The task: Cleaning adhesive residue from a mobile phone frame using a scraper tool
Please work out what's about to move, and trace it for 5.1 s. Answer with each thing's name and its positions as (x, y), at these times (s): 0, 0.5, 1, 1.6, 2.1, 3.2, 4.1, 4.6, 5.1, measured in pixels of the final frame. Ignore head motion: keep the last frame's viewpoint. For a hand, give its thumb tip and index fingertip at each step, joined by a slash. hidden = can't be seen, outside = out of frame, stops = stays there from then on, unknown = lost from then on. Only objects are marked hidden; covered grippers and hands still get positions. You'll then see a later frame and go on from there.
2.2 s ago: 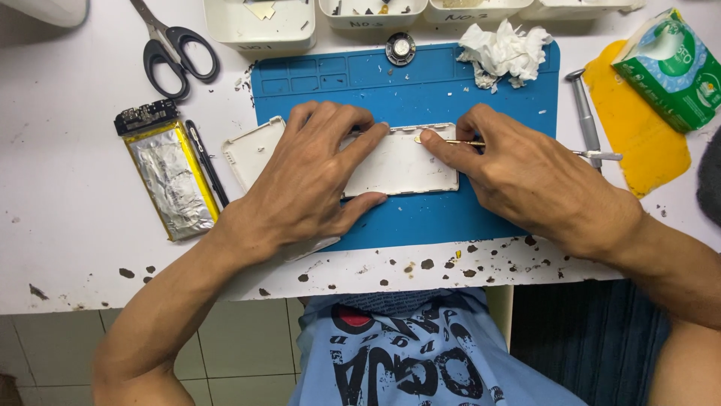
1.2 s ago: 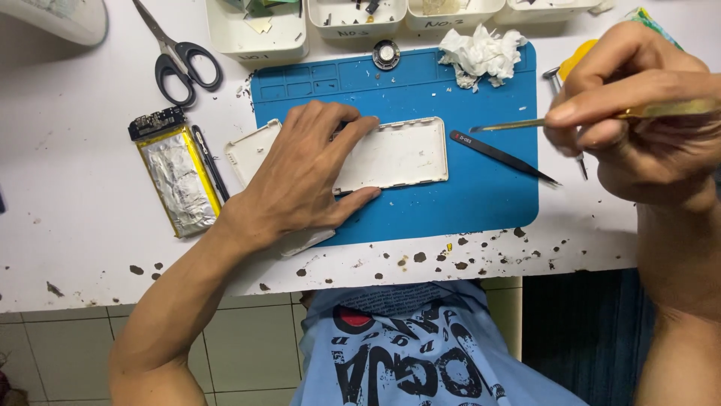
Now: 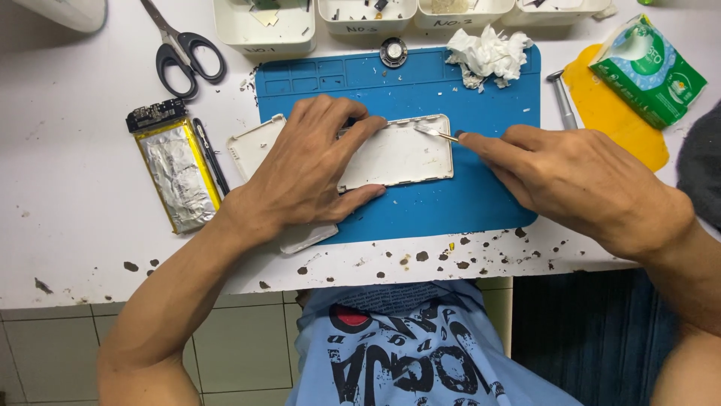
gold metal scraper tool: (501, 151) (492, 145) (492, 136) (487, 139) (489, 139) (487, 144) (490, 138) (515, 139) (536, 155)
left hand: (386, 191)/(382, 123) (387, 191)/(383, 124) (388, 190)/(384, 123) (388, 189)/(384, 122) (388, 189)/(384, 120) (372, 151)/(369, 149) (371, 156)/(371, 137) (380, 180)/(391, 157) (393, 183)/(404, 152)
right hand: (498, 170)/(463, 136) (488, 170)/(450, 135) (482, 154)/(454, 130) (485, 158)/(447, 131) (484, 160)/(448, 133) (467, 137)/(457, 135) (470, 142)/(456, 129) (490, 144)/(466, 125) (509, 169)/(480, 145)

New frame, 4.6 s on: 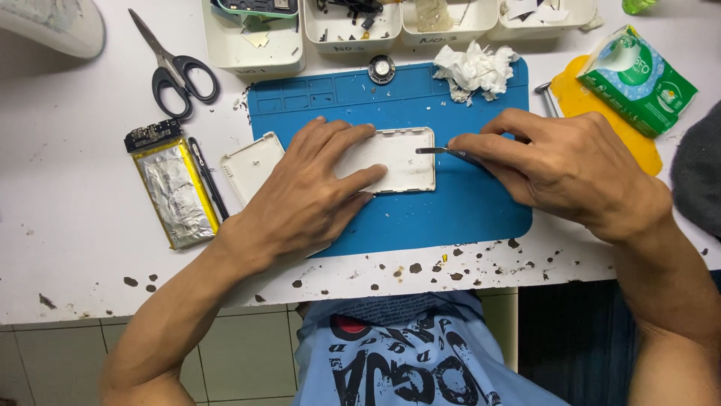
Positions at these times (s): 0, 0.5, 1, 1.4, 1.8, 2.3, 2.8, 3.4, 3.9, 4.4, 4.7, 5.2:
white plastic phone frame: (372, 161) (373, 161) (373, 160) (374, 161) (374, 160) (387, 172) (385, 201) (386, 201) (389, 197) stops
gold metal scraper tool: (501, 152) (523, 167) (530, 161) (527, 156) (543, 162) (494, 145) (455, 121) (502, 178) (511, 201) (462, 214) (459, 222) (452, 220)
left hand: (369, 194)/(379, 172) (382, 197)/(393, 166) (383, 194)/(388, 148) (384, 192)/(386, 146) (385, 193)/(384, 136) (387, 185)/(369, 110) (348, 158)/(340, 149) (342, 157)/(316, 168) (345, 155)/(323, 163) (361, 196)/(365, 156) (348, 205)/(378, 177) (362, 207)/(389, 167)
right hand: (478, 157)/(452, 139) (497, 181)/(469, 158) (483, 182)/(459, 161) (484, 174)/(446, 152) (482, 179)/(487, 139) (432, 133)/(415, 111) (392, 137)/(375, 109) (470, 157)/(483, 127) (488, 190)/(422, 169) (413, 192)/(406, 183) (412, 200)/(409, 189) (407, 198)/(412, 191)

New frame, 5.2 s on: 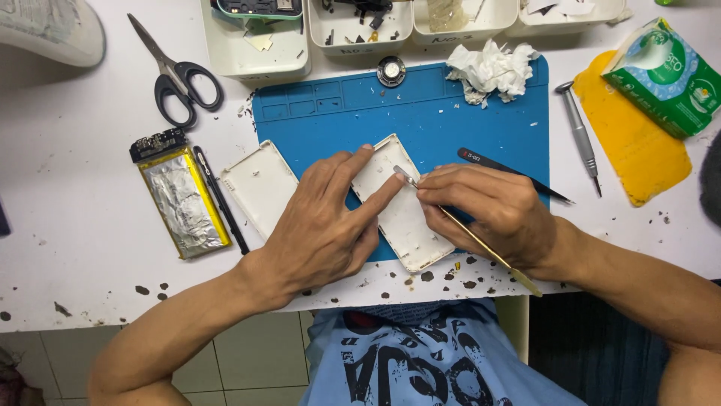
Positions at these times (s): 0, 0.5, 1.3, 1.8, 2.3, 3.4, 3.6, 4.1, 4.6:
gold metal scraper tool: (466, 230) (465, 228) (466, 225) (481, 222) (481, 210) (481, 219) (477, 220) (479, 211) (480, 212)
left hand: (373, 214)/(400, 175) (377, 219)/(397, 175) (376, 218)/(395, 174) (378, 219)/(392, 182) (379, 219)/(391, 187) (379, 222)/(392, 187) (377, 220)/(390, 188) (372, 212)/(379, 172) (373, 217)/(359, 139)
right hand: (419, 207)/(424, 200) (417, 207)/(420, 198) (418, 206)/(420, 196) (428, 202)/(430, 190) (429, 192)/(429, 179) (427, 201)/(429, 187) (424, 201)/(426, 189) (426, 191)/(424, 179) (422, 195)/(427, 181)

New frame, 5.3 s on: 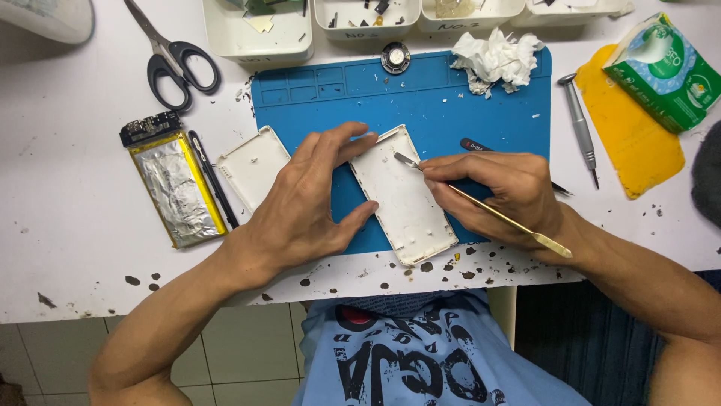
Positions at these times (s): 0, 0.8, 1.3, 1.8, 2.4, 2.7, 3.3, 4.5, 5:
gold metal scraper tool: (481, 204) (480, 205) (491, 202) (478, 202) (484, 195) (481, 191) (497, 180) (480, 208) (490, 193)
left hand: (374, 208)/(363, 129) (374, 209)/(365, 131) (373, 207)/(366, 132) (375, 206)/(373, 136) stops
right hand: (427, 183)/(430, 173) (425, 185)/(428, 173) (436, 181)/(435, 168) (427, 184)/(429, 170) (426, 180)/(429, 164) (427, 178)/(430, 161) (435, 169)/(435, 158) (424, 186)/(430, 175) (431, 179)/(433, 164)

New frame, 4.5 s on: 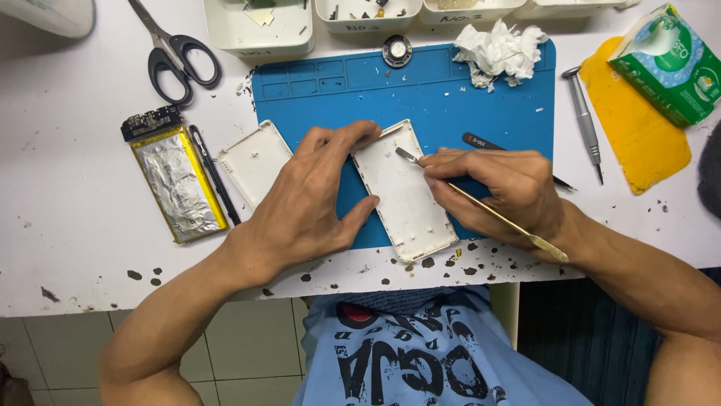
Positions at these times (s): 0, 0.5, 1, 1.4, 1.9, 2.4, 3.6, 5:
gold metal scraper tool: (481, 204) (492, 189) (481, 197) (498, 179) (481, 195) (507, 172) (496, 175) (506, 157)
right hand: (425, 182)/(431, 170) (432, 174)/(434, 159) (426, 177)/(430, 163) (433, 163)/(437, 150) (425, 174)/(430, 160) (441, 157)/(445, 144) (431, 164)/(437, 147) (438, 154)/(442, 143)

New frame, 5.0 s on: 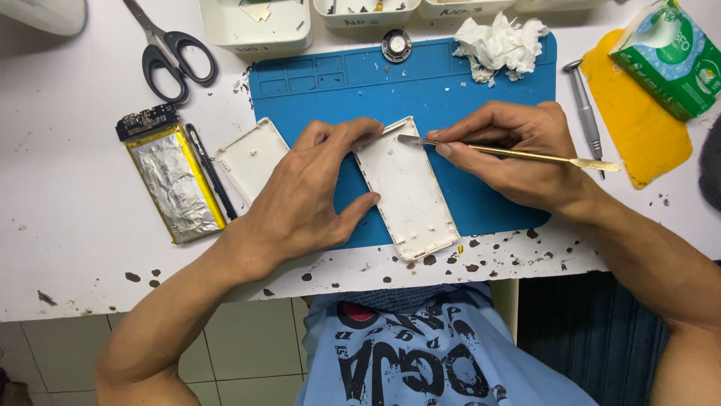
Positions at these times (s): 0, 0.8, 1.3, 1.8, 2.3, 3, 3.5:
gold metal scraper tool: (506, 152) (507, 157) (480, 186) (508, 156) (499, 150) (501, 153) (522, 132)
right hand: (437, 150)/(441, 139) (439, 153)/(439, 139) (422, 172)/(426, 154) (439, 152)/(441, 135) (432, 150)/(434, 136) (432, 153)/(436, 137) (452, 138)/(454, 124)

